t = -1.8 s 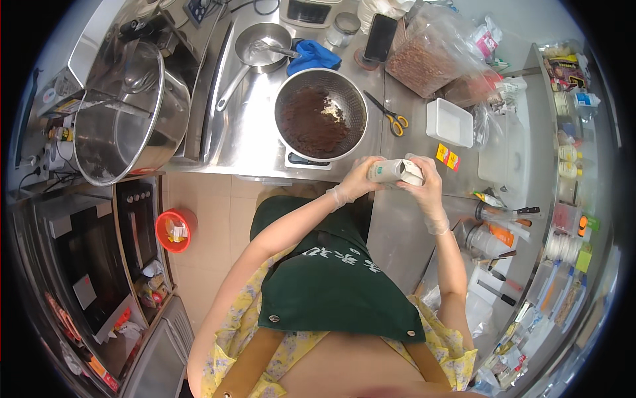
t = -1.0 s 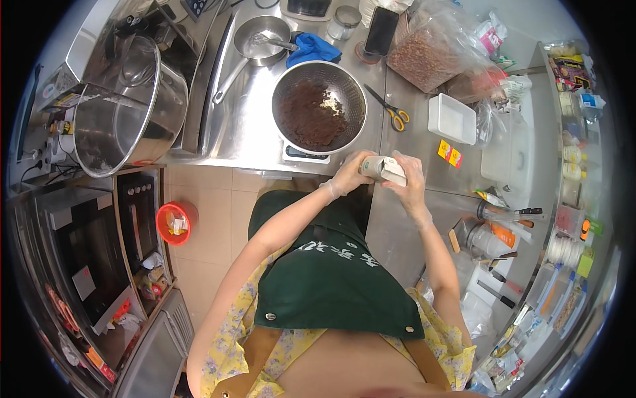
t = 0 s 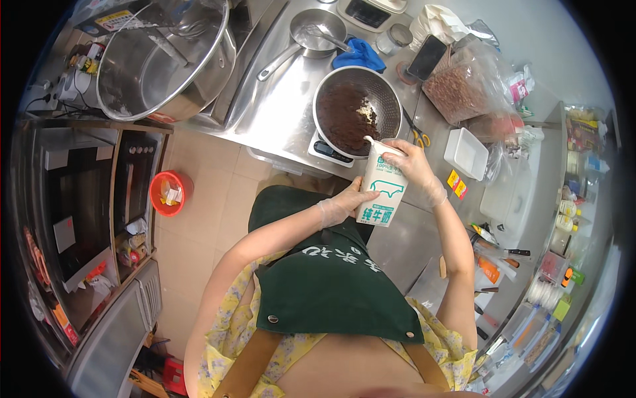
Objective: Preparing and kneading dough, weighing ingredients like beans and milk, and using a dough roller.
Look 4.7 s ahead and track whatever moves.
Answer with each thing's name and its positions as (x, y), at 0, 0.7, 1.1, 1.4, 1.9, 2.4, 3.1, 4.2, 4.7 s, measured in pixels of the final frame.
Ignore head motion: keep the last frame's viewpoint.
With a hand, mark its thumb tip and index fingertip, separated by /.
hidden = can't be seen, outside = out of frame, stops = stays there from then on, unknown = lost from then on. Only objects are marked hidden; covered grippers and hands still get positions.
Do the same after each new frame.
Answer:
left hand: (380, 194)/(372, 181) (384, 195)/(383, 190) (384, 193)/(386, 192) (385, 192)/(389, 194) (384, 189)/(392, 197) (382, 186)/(393, 195) (380, 182)/(395, 193) stops
right hand: (385, 158)/(386, 146) (383, 155)/(387, 151) (382, 154)/(387, 153) (382, 153)/(388, 154) (381, 152)/(388, 153) (378, 148)/(384, 149) (370, 145)/(381, 148) stops

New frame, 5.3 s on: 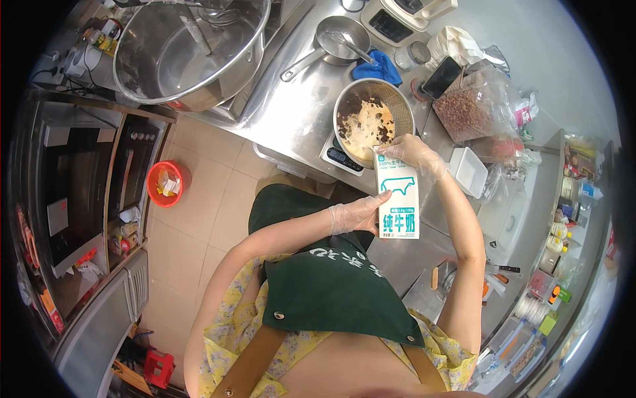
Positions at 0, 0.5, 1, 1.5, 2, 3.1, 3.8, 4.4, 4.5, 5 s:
white and teal milk carton: (397, 192) (398, 194) (398, 194) (396, 188) (394, 179) (395, 181) (396, 187) stops
right hand: (385, 156)/(389, 154) (385, 155)/(389, 154) (383, 155)/(392, 158) (382, 149)/(392, 151) (381, 138)/(391, 145) (382, 140)/(392, 146) (390, 148)/(396, 153) (394, 150)/(397, 151) stops

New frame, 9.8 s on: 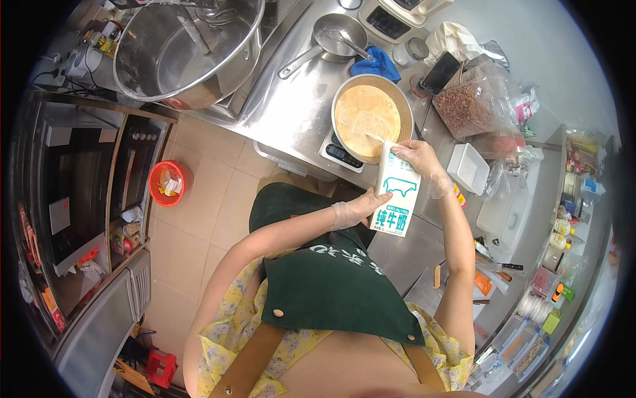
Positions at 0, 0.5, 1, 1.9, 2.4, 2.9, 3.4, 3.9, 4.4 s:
white and teal milk carton: (396, 188) (396, 185) (395, 185) (464, 233) (466, 263) (472, 262) stops
round steel pot with patterned interior: (373, 119) (373, 119) (373, 119) (373, 119) (373, 119) (373, 119) (371, 122) (364, 125) (305, 147)
left hand: (393, 193)/(386, 193) (395, 191)/(386, 190) (394, 191)/(384, 189) (374, 122)/(373, 96) (291, 115)/(278, 101) (307, 109)/(298, 106) (333, 116)/(328, 97) (320, 125)/(313, 105) (258, 169)/(249, 144)
right hand: (394, 152)/(398, 153) (396, 149)/(397, 146) (395, 149)/(397, 147) (473, 241)/(483, 243) (476, 263)/(479, 266) (453, 198)/(453, 193) (408, 133)/(406, 130) (408, 134)/(405, 129) (367, 128)/(360, 122)

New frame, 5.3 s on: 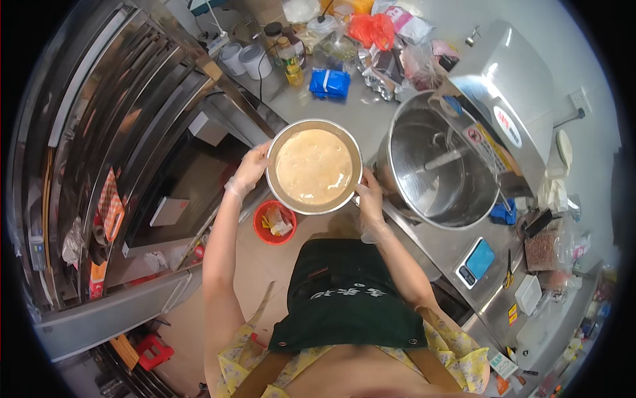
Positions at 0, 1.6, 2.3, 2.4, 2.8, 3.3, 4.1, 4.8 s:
round steel pot with patterned interior: (314, 166) (328, 105) hidden hidden hidden hidden hidden hidden
left hand: (276, 163)/(283, 144) (319, 197)/(320, 196) (410, 328)/(413, 326) (418, 350)/(422, 347) outside outside outside outside
right hand: (355, 184)/(356, 168) (328, 337)/(331, 335) (319, 372)/(320, 367) (323, 381)/(324, 375) outside outside outside outside

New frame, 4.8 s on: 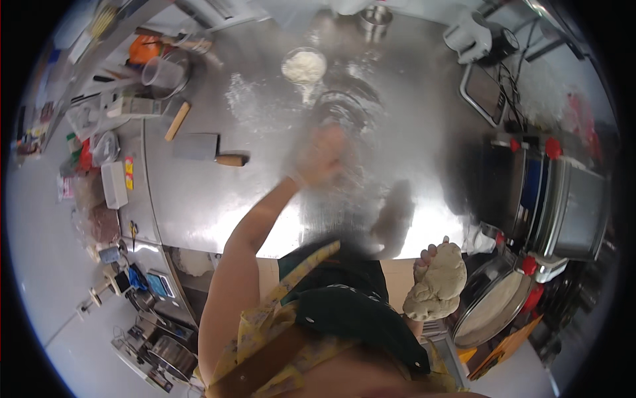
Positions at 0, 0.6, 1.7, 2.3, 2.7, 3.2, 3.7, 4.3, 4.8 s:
lump of pale dough: (437, 283) (429, 276) (394, 218) (351, 176) (351, 167) (355, 190) (353, 185) stops
left hand: (342, 165)/(343, 136) (300, 79)/(297, 78) (328, 206)/(334, 183) (357, 181)/(353, 161) (345, 148)/(331, 125) (348, 223)/(352, 207) (370, 203)/(372, 183) (351, 179)/(347, 162) (285, 159)/(284, 145)
right hand: (451, 252)/(445, 238) (441, 243)/(435, 230) (431, 209)/(421, 194) (357, 172)/(362, 157) (370, 160)/(374, 135) (373, 220)/(371, 208) (324, 203)/(324, 181) (357, 188)/(352, 167) (361, 194)/(361, 167)

